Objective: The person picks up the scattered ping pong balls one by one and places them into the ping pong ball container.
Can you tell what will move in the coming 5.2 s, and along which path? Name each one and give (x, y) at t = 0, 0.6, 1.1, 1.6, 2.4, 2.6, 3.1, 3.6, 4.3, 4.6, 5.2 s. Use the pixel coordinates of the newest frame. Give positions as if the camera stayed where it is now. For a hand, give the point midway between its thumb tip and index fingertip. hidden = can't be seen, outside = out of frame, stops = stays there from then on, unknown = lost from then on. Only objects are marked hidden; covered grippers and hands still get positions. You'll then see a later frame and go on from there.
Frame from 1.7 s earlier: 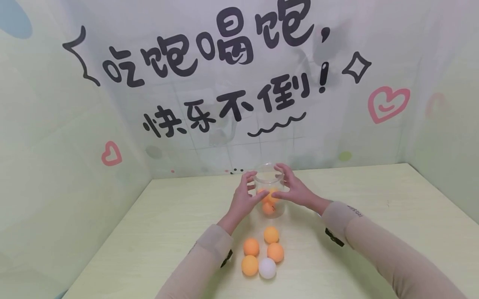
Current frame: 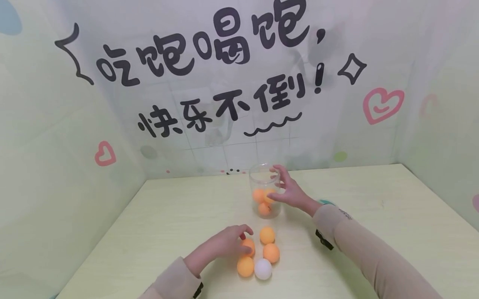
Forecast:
orange ping pong ball: (248, 248) (246, 243) (240, 217) (237, 181) (249, 166) (253, 166) (267, 185) stops
left hand: (245, 243) (242, 242) (237, 215) (233, 179) (246, 163) (249, 163) (250, 165) (248, 177) (262, 229) (262, 234) (256, 229)

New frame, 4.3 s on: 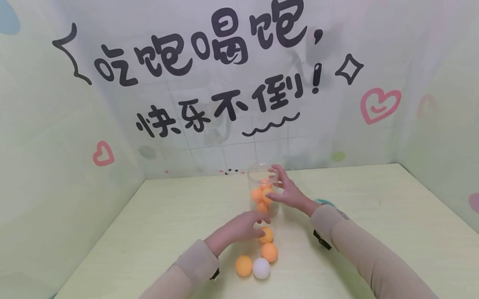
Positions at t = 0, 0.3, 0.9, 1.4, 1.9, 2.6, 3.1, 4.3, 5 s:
yellow-orange ping pong ball: (266, 235) (266, 235) (258, 231) (250, 218) (240, 199) (235, 182) (239, 173) (255, 189) (255, 189)
left hand: (261, 229) (260, 233) (255, 229) (247, 215) (236, 197) (232, 180) (235, 170) (246, 162) (251, 181)

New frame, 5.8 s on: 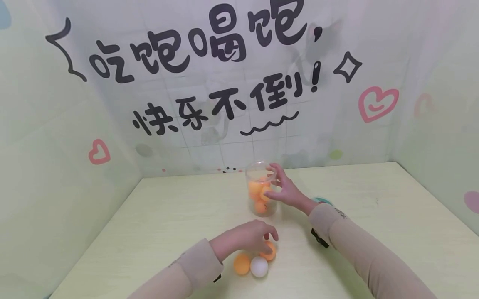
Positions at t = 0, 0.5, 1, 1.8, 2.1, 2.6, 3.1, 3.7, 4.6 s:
orange ping pong ball: (268, 251) (269, 248) (268, 243) (255, 204) (251, 187) (252, 166) (255, 160) (269, 178) (269, 178)
left hand: (266, 247) (264, 248) (265, 243) (252, 204) (249, 187) (251, 165) (253, 157) (255, 160) (248, 211)

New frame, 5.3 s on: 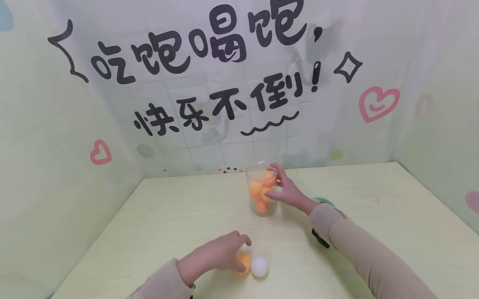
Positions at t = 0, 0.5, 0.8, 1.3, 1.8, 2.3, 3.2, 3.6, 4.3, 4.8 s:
yellow-orange ping pong ball: (242, 264) (239, 261) (238, 259) (237, 242) (240, 207) (244, 177) (250, 162) (257, 173) stops
left hand: (240, 258) (234, 262) (233, 260) (233, 242) (236, 207) (238, 176) (245, 160) (242, 160) (255, 206) (257, 251)

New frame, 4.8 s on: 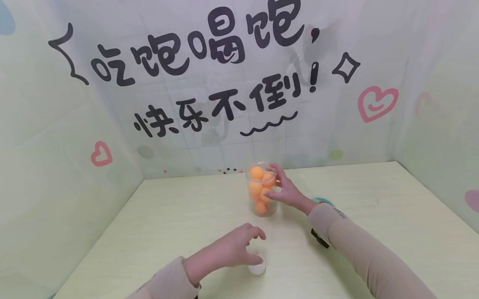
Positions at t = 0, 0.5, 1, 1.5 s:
white ping pong ball: (257, 265) (258, 268) (255, 268) (240, 242)
left hand: (256, 250) (252, 270) (250, 268) (237, 243)

